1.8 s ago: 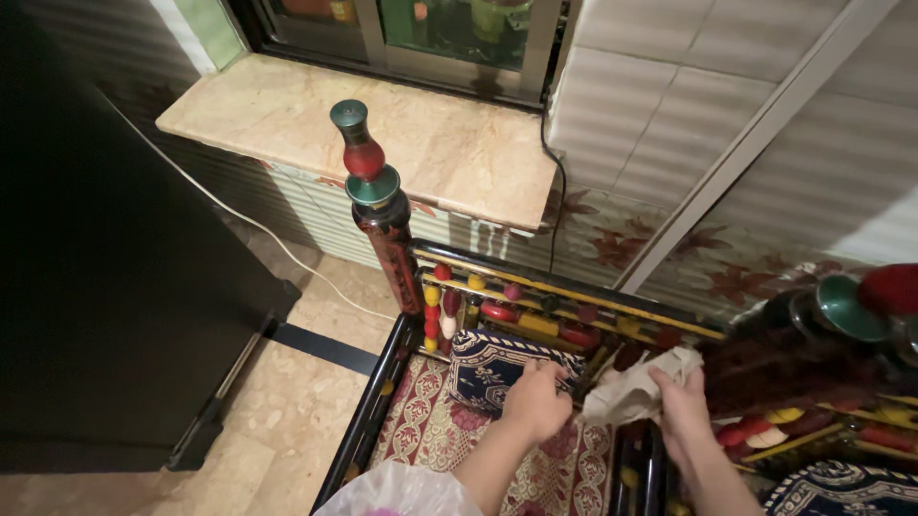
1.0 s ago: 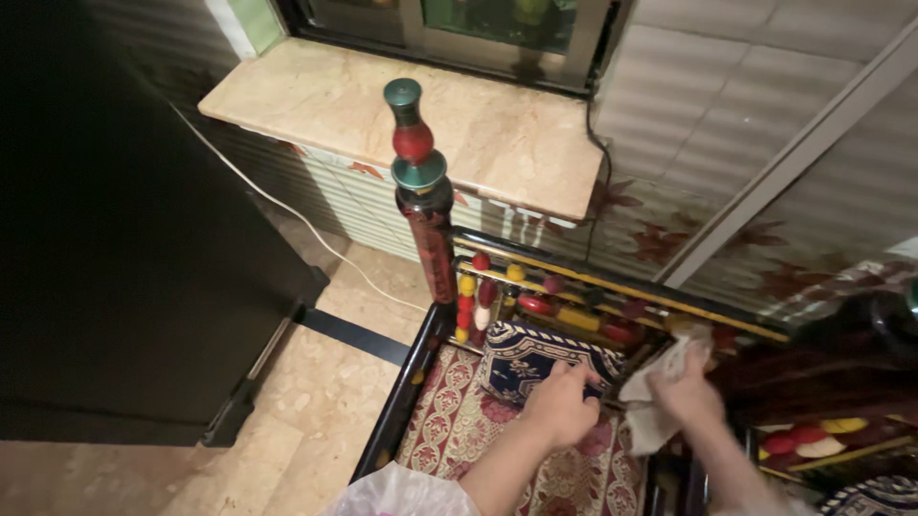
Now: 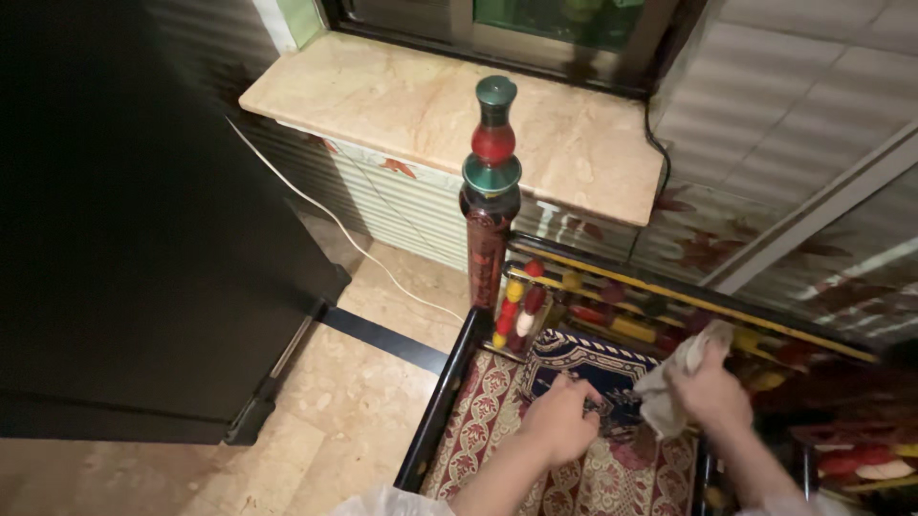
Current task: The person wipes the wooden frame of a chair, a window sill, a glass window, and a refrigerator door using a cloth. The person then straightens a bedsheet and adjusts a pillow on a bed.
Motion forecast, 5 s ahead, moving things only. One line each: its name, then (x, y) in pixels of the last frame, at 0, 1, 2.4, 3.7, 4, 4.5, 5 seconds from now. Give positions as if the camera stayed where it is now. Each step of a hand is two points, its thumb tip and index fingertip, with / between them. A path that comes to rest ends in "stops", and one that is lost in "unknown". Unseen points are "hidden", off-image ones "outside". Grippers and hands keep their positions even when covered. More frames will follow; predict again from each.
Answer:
beige cleaning cloth: (674, 378) (593, 352) (487, 275) (517, 206) (519, 213) (500, 191) (475, 351)
left hand: (595, 417)/(594, 399) (540, 392)/(543, 371) (479, 379)/(484, 359) (472, 380)/(476, 363) (471, 384)/(476, 368) (478, 394)/(482, 377) (459, 405)/(463, 388)
right hand: (667, 368)/(706, 350) (589, 347)/(623, 320) (506, 277)/(538, 233) (468, 220)/(535, 186) (478, 202)/(539, 184) (477, 242)/(498, 193) (490, 346)/(477, 314)

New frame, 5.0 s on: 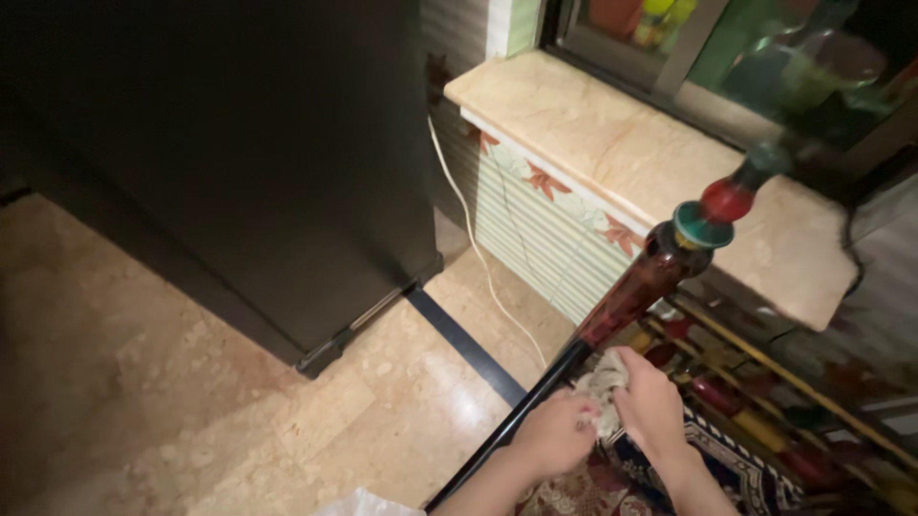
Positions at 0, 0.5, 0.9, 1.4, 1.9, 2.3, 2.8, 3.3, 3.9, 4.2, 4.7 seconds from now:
beige cleaning cloth: (605, 384) (602, 375) (541, 397) (578, 355) (492, 446) outside outside outside outside outside outside
left hand: (592, 430)/(594, 416) (522, 458)/(514, 442) (526, 467)/(522, 451) (507, 471)/(510, 460) (436, 502)/(434, 480) outside outside outside outside outside outside
right hand: (624, 385)/(617, 350) (611, 370)/(613, 347) (540, 459)/(503, 414) (589, 404)/(551, 356) outside/(450, 470) outside outside outside outside outside outside

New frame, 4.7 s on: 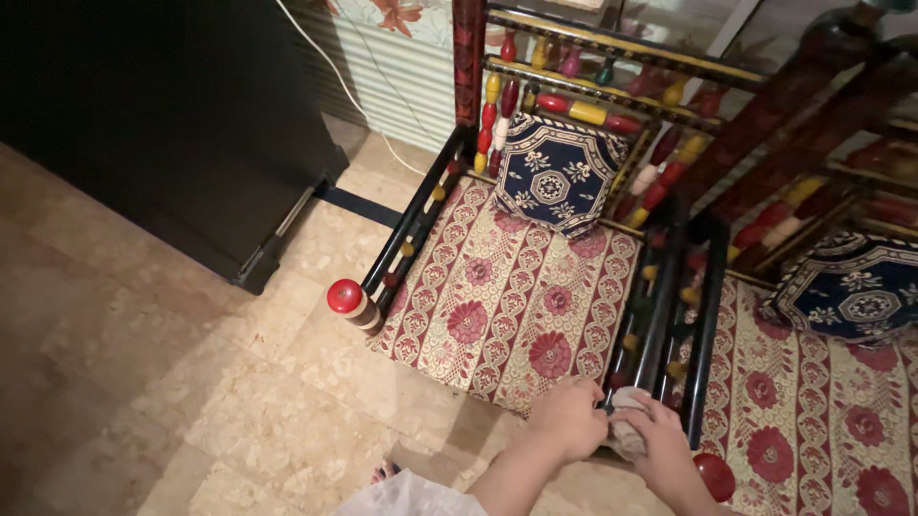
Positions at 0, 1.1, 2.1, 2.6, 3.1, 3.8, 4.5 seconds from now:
beige cleaning cloth: (628, 419) (643, 409) (703, 216) (698, 235) (681, 324) (650, 366) (495, 214)
left hand: (601, 414)/(596, 395) (628, 433)/(625, 417) (652, 260)/(652, 255) (654, 285)/(657, 281) (662, 365)/(660, 358) (588, 402)/(588, 392) (425, 338)/(432, 312)
right hand: (632, 452)/(614, 414) (638, 417)/(632, 406) (701, 220)/(715, 206) (695, 258)/(694, 241) (674, 352)/(673, 325) (674, 353)/(667, 341) (523, 213)/(514, 189)

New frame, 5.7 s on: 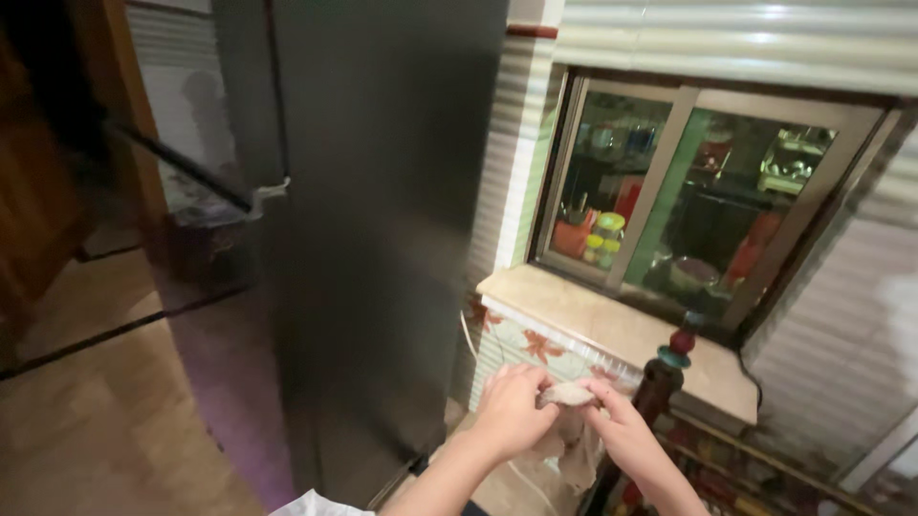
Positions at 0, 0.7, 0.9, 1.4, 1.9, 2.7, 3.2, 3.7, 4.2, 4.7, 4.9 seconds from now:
beige cleaning cloth: (568, 416) (588, 323) (606, 308) (645, 271) (624, 343) (646, 374) (668, 373) (701, 409) (756, 414) (750, 415) (766, 413)
left hand: (558, 406)/(548, 390) (579, 320)/(567, 316) (590, 310)/(587, 307) (627, 260)/(626, 262) (610, 322)/(614, 311) (645, 378)/(657, 372) (674, 376)/(676, 363) (698, 409)/(717, 408) (762, 419)/(773, 406) (742, 419)/(754, 405) (769, 419)/(770, 403)
right hand: (584, 407)/(572, 389) (618, 303)/(610, 297) (635, 289)/(631, 282) (670, 269)/(670, 268) (631, 366)/(655, 351) (659, 439)/(684, 419) (739, 343)/(756, 331) (772, 505)/(796, 491) outside/(802, 493) outside/(799, 492) outside/(804, 491)

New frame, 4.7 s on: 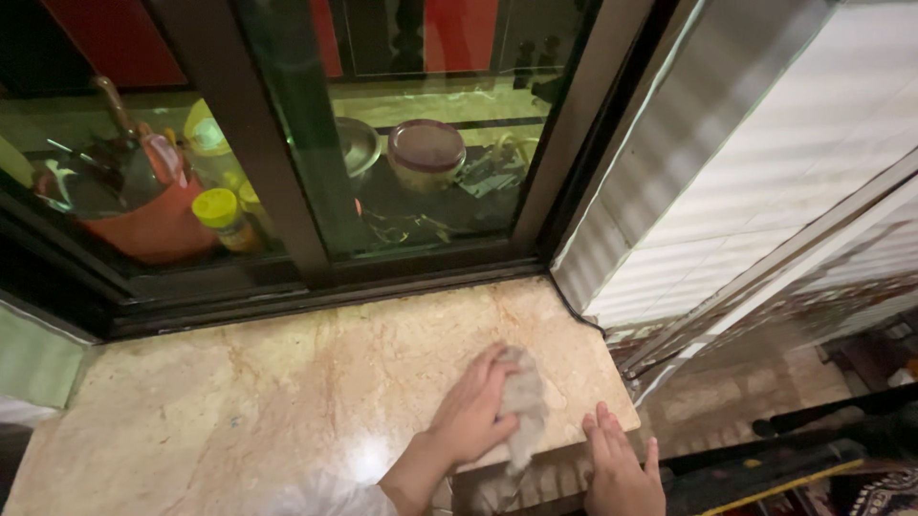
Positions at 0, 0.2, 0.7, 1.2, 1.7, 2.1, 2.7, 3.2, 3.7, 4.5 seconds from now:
beige cleaning cloth: (519, 398) (532, 367) (526, 348) (345, 387) (367, 450) (226, 426) (118, 446) (176, 432) (181, 469) (291, 405)
left hand: (514, 420)/(515, 368) (540, 380)/(530, 343) (516, 358)/(524, 327) (345, 404)/(319, 370) (355, 480)/(368, 431) (227, 457)/(220, 410) (119, 480)/(109, 431) (164, 458)/(176, 414) (176, 509)/(172, 458) (291, 447)/(298, 398)
right hand: (590, 475)/(591, 416) (602, 459)/(594, 409) (591, 424)/(593, 416) (473, 491)/(468, 416) (418, 475)/(429, 429) (266, 499)/(289, 441) (274, 481)/(270, 412) (241, 497)/(253, 419) (232, 509)/(257, 431) (363, 426)/(351, 427)

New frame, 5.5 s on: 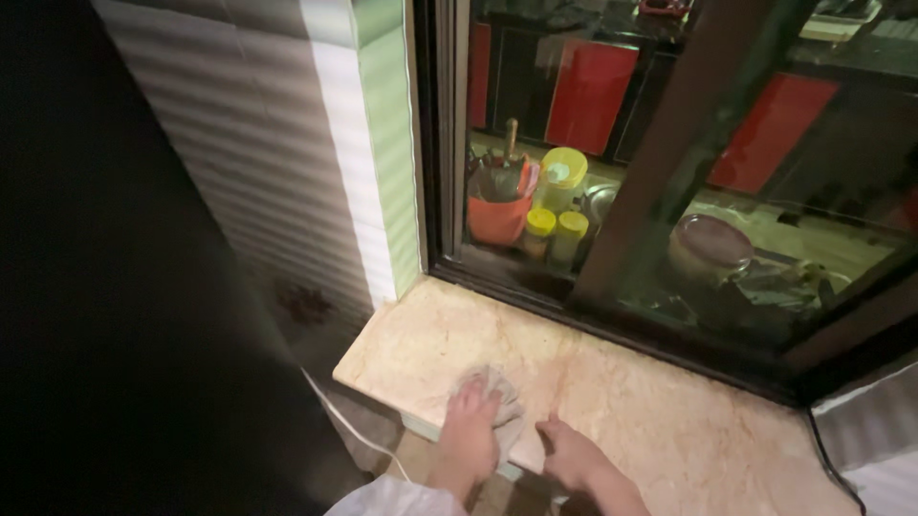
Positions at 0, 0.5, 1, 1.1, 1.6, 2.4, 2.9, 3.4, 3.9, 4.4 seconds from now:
beige cleaning cloth: (493, 403) (517, 421) (556, 254) (565, 192) (598, 99) (590, 83) (596, 191) (529, 140) (577, 212) (561, 264)
left hand: (486, 431)/(501, 396) (499, 439)/(523, 412) (539, 283)/(556, 243) (550, 220)/(565, 182) (606, 138)/(623, 76) (608, 113)/(621, 76) (608, 221)/(630, 178) (544, 163)/(524, 103) (583, 247)/(591, 208) (565, 278)/(574, 262)
right hand: (549, 464)/(540, 422) (532, 465)/(544, 408) (615, 321)/(618, 283) (630, 286)/(635, 245) (631, 212)/(647, 147) (636, 207)/(656, 140) (634, 232)/(644, 170) (595, 251)/(593, 197) (600, 265)/(609, 218) (587, 282)/(593, 236)

